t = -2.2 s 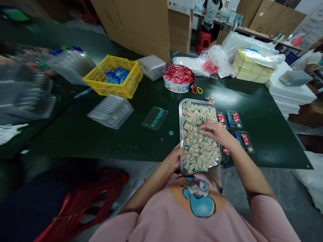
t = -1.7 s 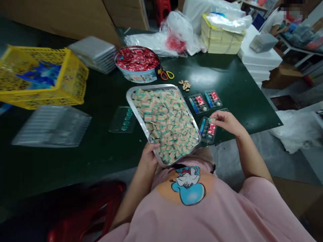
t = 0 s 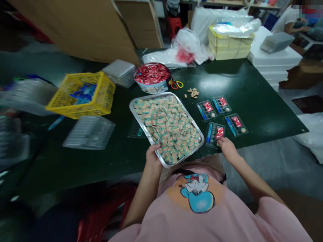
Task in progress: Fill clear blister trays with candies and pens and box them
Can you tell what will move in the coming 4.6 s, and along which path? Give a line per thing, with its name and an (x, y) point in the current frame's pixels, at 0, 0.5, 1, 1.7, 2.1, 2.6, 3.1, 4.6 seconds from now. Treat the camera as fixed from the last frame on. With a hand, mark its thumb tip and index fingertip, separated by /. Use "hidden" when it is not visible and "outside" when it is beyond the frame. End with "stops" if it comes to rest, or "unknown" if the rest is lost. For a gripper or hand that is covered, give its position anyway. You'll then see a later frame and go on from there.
metal tray of green and tan packets: (167, 128) (174, 127) (165, 109) (156, 74) (156, 71) stops
clear lid with green lettering: hidden hidden (183, 147) (183, 147) (183, 147) (183, 147) (185, 145) (215, 131)
left hand: (160, 145)/(165, 133) (160, 140)/(170, 129) (139, 114)/(156, 108) (116, 136)/(127, 124) (140, 130)/(145, 124) (157, 141)/(160, 142) (172, 153)/(169, 144) (209, 138)/(206, 129)
right hand: (219, 144)/(218, 146) (211, 142)/(209, 136) (182, 117)/(180, 115) (160, 79)/(164, 80) (161, 82)/(165, 86) (197, 127)/(196, 126) (193, 156)/(189, 154) (225, 129)/(225, 121)

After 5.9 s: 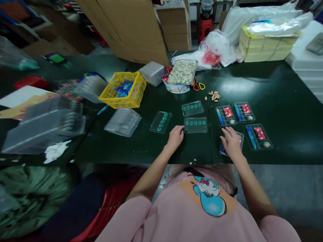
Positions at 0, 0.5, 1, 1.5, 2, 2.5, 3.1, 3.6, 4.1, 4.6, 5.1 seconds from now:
clear lid with green lettering: (196, 125) (197, 128) (223, 112) stops
clear lid with green lettering: (193, 108) (193, 108) (193, 108) (193, 108) (193, 108) (193, 108) (196, 108) (225, 109) (245, 109) (242, 108) (240, 108)
left hand: (181, 132)/(185, 127) (196, 136)/(198, 137) (214, 116)/(208, 104) (221, 113)/(217, 106) (218, 112)/(216, 105) (217, 114)/(216, 108) (197, 113)/(200, 112) (217, 112)/(221, 108) (207, 133)/(210, 127) (200, 135)/(203, 130) (200, 138)/(202, 133)
right hand: (222, 137)/(222, 130) (202, 137)/(197, 133) (235, 113)/(232, 108) (234, 111)/(234, 106) (231, 111)/(230, 107) (229, 113)/(225, 108) (218, 114)/(218, 105) (233, 111)/(230, 110) (254, 111)/(255, 106) (253, 111)/(252, 107) (251, 110)/(249, 107)

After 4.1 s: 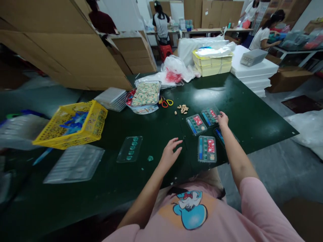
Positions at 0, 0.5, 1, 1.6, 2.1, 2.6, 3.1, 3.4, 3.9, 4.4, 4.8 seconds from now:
clear lid with green lettering: (130, 149) (130, 149) (130, 149) (130, 149) (130, 149) (130, 149) (130, 149) (134, 145) (137, 150) (139, 147) (174, 146)
left hand: (181, 148)/(183, 142) (175, 152)/(177, 146) (176, 155)/(178, 149) (176, 157)/(178, 151) (175, 159)/(178, 153) (174, 159)/(176, 152) (142, 151)/(126, 146) (141, 149)/(128, 143) (144, 156)/(130, 147) (141, 156)/(130, 144) (171, 160)/(168, 136)
right hand: (218, 116)/(219, 111) (217, 117)/(216, 113) (216, 116)/(214, 113) (215, 115)/(212, 112) (216, 115)/(214, 113) (206, 118)/(206, 114) (204, 119)/(205, 113) (187, 131)/(183, 126) (172, 150)/(165, 145) (168, 151)/(161, 141) (186, 143)/(182, 137)

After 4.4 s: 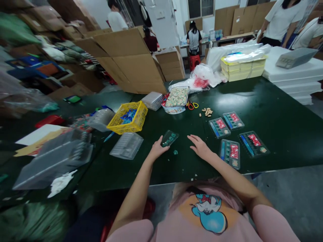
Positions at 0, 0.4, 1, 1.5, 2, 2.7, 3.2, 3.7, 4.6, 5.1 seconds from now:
filled clear blister tray: (230, 153) (230, 153) (230, 153) (230, 153) (230, 153) (230, 153) (230, 153) (230, 153) (217, 129) hidden
filled clear blister tray: (254, 144) (254, 144) (254, 144) (254, 144) (254, 144) (253, 139) (254, 137) (230, 149) (217, 125) (216, 127)
clear lid with green lettering: (169, 139) (202, 141) (267, 152) (272, 136) (272, 138) (259, 138) (259, 137) (237, 147) (218, 124) (217, 125)
left hand: (169, 146)/(162, 135) (195, 154)/(195, 131) (241, 149)/(244, 146) (255, 133)/(252, 128) (260, 133)/(258, 129) (245, 136)/(243, 128) (247, 134)/(246, 125) (223, 144)/(222, 138) (213, 123)/(211, 120) (214, 123)/(211, 121)
right hand: (192, 146)/(187, 136) (210, 141)/(207, 134) (272, 154)/(267, 149) (279, 142)/(276, 138) (270, 133)/(268, 125) (261, 135)/(258, 131) (261, 135)/(260, 130) (238, 150)/(240, 143) (223, 121)/(223, 118) (222, 123)/(222, 120)

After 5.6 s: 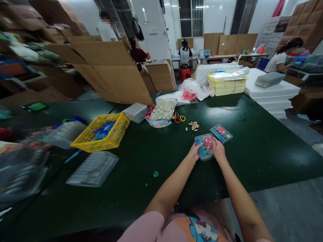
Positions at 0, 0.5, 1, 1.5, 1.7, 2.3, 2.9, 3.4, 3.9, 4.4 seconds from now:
filled clear blister tray: (221, 133) (221, 133) (221, 133) (219, 133) (217, 137) (207, 152) (209, 174) (249, 215) (311, 214) outside
filled clear blister tray: (205, 146) (209, 145) (204, 146) (201, 152) (203, 151) hidden hidden hidden hidden hidden
clear lid with green lettering: (221, 133) (221, 133) (221, 133) (219, 133) (217, 137) (207, 152) (209, 174) (249, 215) (311, 214) outside
clear lid with green lettering: (205, 146) (209, 145) (204, 146) (202, 152) (203, 151) hidden hidden hidden hidden hidden
left hand: (204, 143)/(200, 141) (206, 142)/(202, 141) (200, 144)/(202, 143) (195, 149)/(199, 150) (197, 149)/(201, 148) (202, 150)/(205, 148) (205, 168)/(211, 167) (246, 209)/(242, 188) (302, 208)/(287, 184) outside/(311, 176)
right hand: (214, 141)/(213, 138) (220, 143)/(216, 145) (214, 143)/(211, 141) (219, 134)/(226, 129) (216, 141)/(224, 133) (217, 151)/(216, 147) (222, 184)/(226, 172) (251, 232)/(272, 217) outside outside

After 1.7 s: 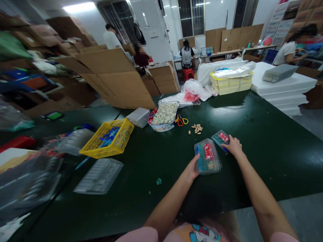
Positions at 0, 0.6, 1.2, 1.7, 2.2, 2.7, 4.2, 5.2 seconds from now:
filled clear blister tray: (222, 141) (211, 157) (214, 181) (255, 224) (322, 226) outside hidden outside
clear lid with green lettering: (222, 141) (211, 157) (214, 181) (255, 224) (322, 226) outside hidden outside
left hand: (200, 154)/(205, 153) (206, 156)/(209, 153) (209, 177)/(216, 175) (257, 227)/(252, 199) outside/(306, 197) outside outside unknown
right hand: (221, 144)/(229, 135) (223, 157)/(221, 151) (228, 197)/(232, 182) outside/(290, 237) outside outside unknown

